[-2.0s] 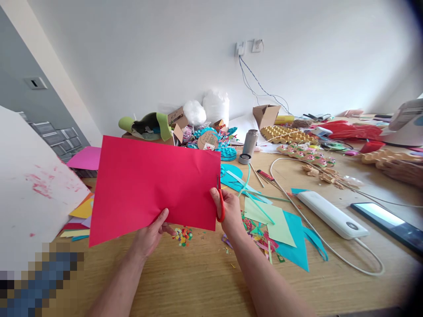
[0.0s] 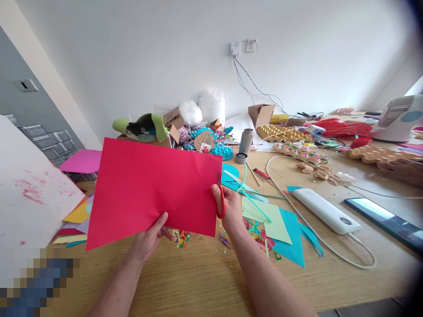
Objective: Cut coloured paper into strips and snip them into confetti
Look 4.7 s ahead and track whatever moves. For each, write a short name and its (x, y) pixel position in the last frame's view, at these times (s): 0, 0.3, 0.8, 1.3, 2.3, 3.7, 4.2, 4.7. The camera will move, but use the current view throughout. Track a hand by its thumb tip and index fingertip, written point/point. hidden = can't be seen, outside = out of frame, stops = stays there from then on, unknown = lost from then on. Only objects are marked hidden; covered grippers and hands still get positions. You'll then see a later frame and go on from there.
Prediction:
right hand: (213, 185)/(213, 197) (213, 185)/(215, 198) (213, 185)/(215, 197) (212, 185)/(215, 197) (208, 185)/(214, 201) (218, 181)/(219, 196) stops

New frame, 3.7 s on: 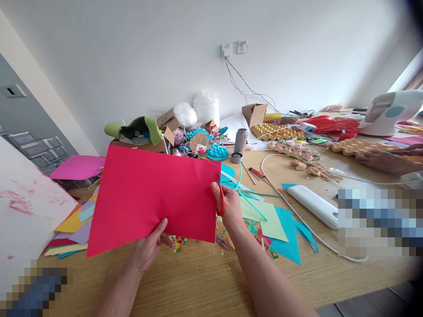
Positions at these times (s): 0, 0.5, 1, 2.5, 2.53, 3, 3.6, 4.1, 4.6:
large red paper sheet: (157, 198) (158, 198) (157, 198) (161, 198) (161, 198) (161, 198) (161, 197) (162, 198) (109, 196)
red-handled scissors: (221, 194) (221, 194) (222, 193) (227, 191) stops
left hand: (170, 221)/(167, 216) (169, 221)/(168, 215) (170, 222)/(168, 216) (172, 223)/(170, 219) (172, 223)/(170, 219) (171, 223)/(170, 218) (173, 224)/(170, 221) (171, 222)/(169, 219) (120, 210)/(123, 205)
right hand: (212, 183)/(214, 197) (212, 184)/(218, 199) (213, 182)/(216, 196) (218, 179)/(220, 194) (218, 179)/(220, 194) (218, 181)/(221, 194) (220, 180)/(220, 194) (219, 180)/(223, 194) (220, 180)/(220, 191)

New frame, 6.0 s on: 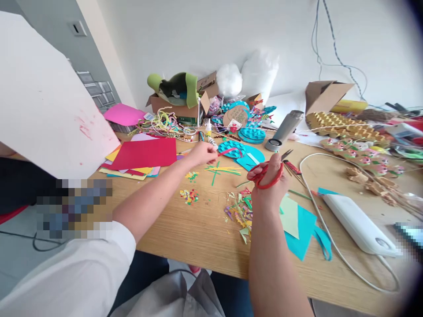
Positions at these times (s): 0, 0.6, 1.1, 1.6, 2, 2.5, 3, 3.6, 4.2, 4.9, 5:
red-handled scissors: (272, 171) (218, 175) (231, 172) (222, 173) (218, 172) (270, 248) (273, 260) (266, 254) (261, 251) (262, 246) (272, 245)
thin red paper strip: (229, 151) (196, 171) (200, 176) (191, 183) (185, 180) (218, 217) (237, 235) (233, 235) (231, 235) (230, 233) (226, 232)
left hand: (218, 158)/(218, 160) (189, 180)/(189, 182) (186, 186)/(185, 187) (184, 177)/(190, 186) (201, 177)/(196, 181) (240, 206)/(234, 208) (258, 226)/(252, 227) (252, 227)/(249, 227) (254, 220)/(250, 222) (255, 219)/(249, 222) (252, 216)/(247, 220)
right hand: (281, 155)/(263, 166) (208, 168)/(207, 169) (219, 165)/(223, 166) (210, 165)/(215, 166) (202, 164)/(211, 166) (255, 226)/(253, 237) (253, 239)/(254, 253) (248, 234)/(252, 249) (244, 235)/(251, 249) (246, 231)/(257, 249) (254, 223)/(261, 241)

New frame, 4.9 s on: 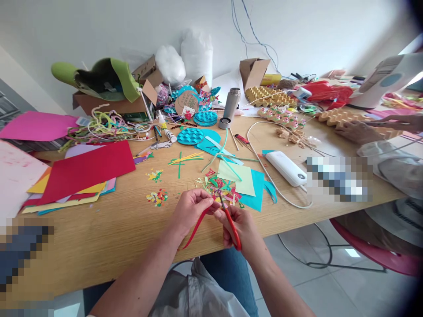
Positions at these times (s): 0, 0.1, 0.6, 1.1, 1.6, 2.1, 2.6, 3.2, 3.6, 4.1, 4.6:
red-handled scissors: (228, 218) (234, 214) (171, 164) (125, 135) (164, 156) (162, 163) (162, 161) (165, 157) (179, 153) (180, 163) (178, 174)
thin red paper strip: (200, 220) (195, 221) (147, 177) (92, 151) (134, 153) (132, 152) (135, 153) (143, 154) (140, 147) (146, 157) (141, 146)
left hand: (217, 199)/(214, 202) (214, 197)/(211, 201) (144, 176)/(147, 169) (101, 158)/(107, 143) (150, 155)/(152, 158) (142, 148)/(144, 151) (145, 152)/(145, 154) (153, 155)/(154, 156) (151, 154)/(152, 141) (163, 170)/(168, 160) (156, 154)/(160, 161)
right hand: (213, 212)/(226, 222) (217, 203)/(226, 214) (147, 166)/(162, 162) (98, 138)/(120, 138) (151, 152)/(161, 156) (151, 156)/(160, 166) (150, 155)/(160, 164) (150, 153)/(162, 154) (166, 148)/(170, 154) (168, 158)/(173, 163) (164, 165)/(170, 178)

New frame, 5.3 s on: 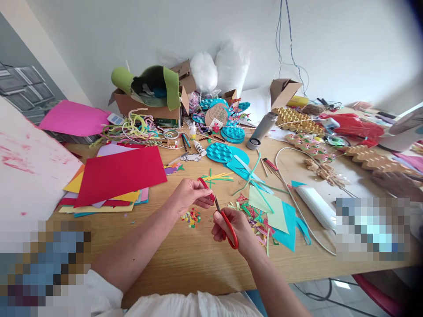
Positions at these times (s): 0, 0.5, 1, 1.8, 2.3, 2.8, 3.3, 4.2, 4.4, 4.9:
red-handled scissors: (225, 224) (226, 224) (226, 224) (227, 225) (228, 225) (246, 211) (229, 185) (197, 174) (200, 174) (204, 193)
thin red paper strip: (204, 185) (204, 185) (204, 184) (205, 184) (206, 185) (205, 182) (195, 172) (169, 161) (174, 158) (174, 164)
left hand: (217, 191)/(213, 196) (218, 192)/(213, 196) (218, 192)/(213, 196) (219, 193)/(215, 198) (220, 194)/(215, 198) (216, 188)/(215, 192) (208, 183)/(211, 179) (188, 171)/(186, 171) (189, 173)/(186, 176) (180, 168)/(181, 167)
right hand: (211, 214)/(218, 224) (209, 216)/(219, 226) (209, 217)/(220, 226) (210, 219)/(224, 227) (211, 218)/(221, 227) (241, 196)/(234, 204) (213, 181)/(216, 183) (184, 173)/(191, 171) (186, 173)/(194, 171) (193, 190)/(197, 198)

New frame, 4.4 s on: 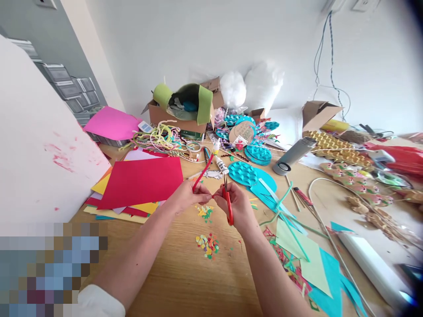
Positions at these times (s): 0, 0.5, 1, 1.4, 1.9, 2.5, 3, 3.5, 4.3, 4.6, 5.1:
red-handled scissors: (228, 201) (230, 223) (231, 223) (227, 224) (228, 223) (226, 225) (226, 225) (226, 225) (225, 226) stops
thin red paper strip: (201, 177) (200, 184) (200, 191) (195, 193) (198, 194) (198, 195) (197, 195) (197, 195) (196, 195) (196, 195) (193, 198)
left hand: (217, 198)/(212, 199) (207, 189)/(207, 187) (214, 194)/(211, 193) (214, 195)/(211, 195) (217, 199)/(213, 198) (217, 203)/(214, 200) (216, 203)/(214, 201) (216, 203)/(215, 202) (216, 203)/(213, 202) (215, 203)/(212, 203) (214, 204)/(209, 204)
right hand: (212, 196)/(221, 194) (219, 218)/(220, 226) (222, 213)/(222, 223) (217, 213)/(218, 225) (215, 212)/(218, 225) (214, 214)/(217, 226) (211, 216)/(218, 226) (211, 216)/(218, 227) (210, 218)/(219, 227) stops

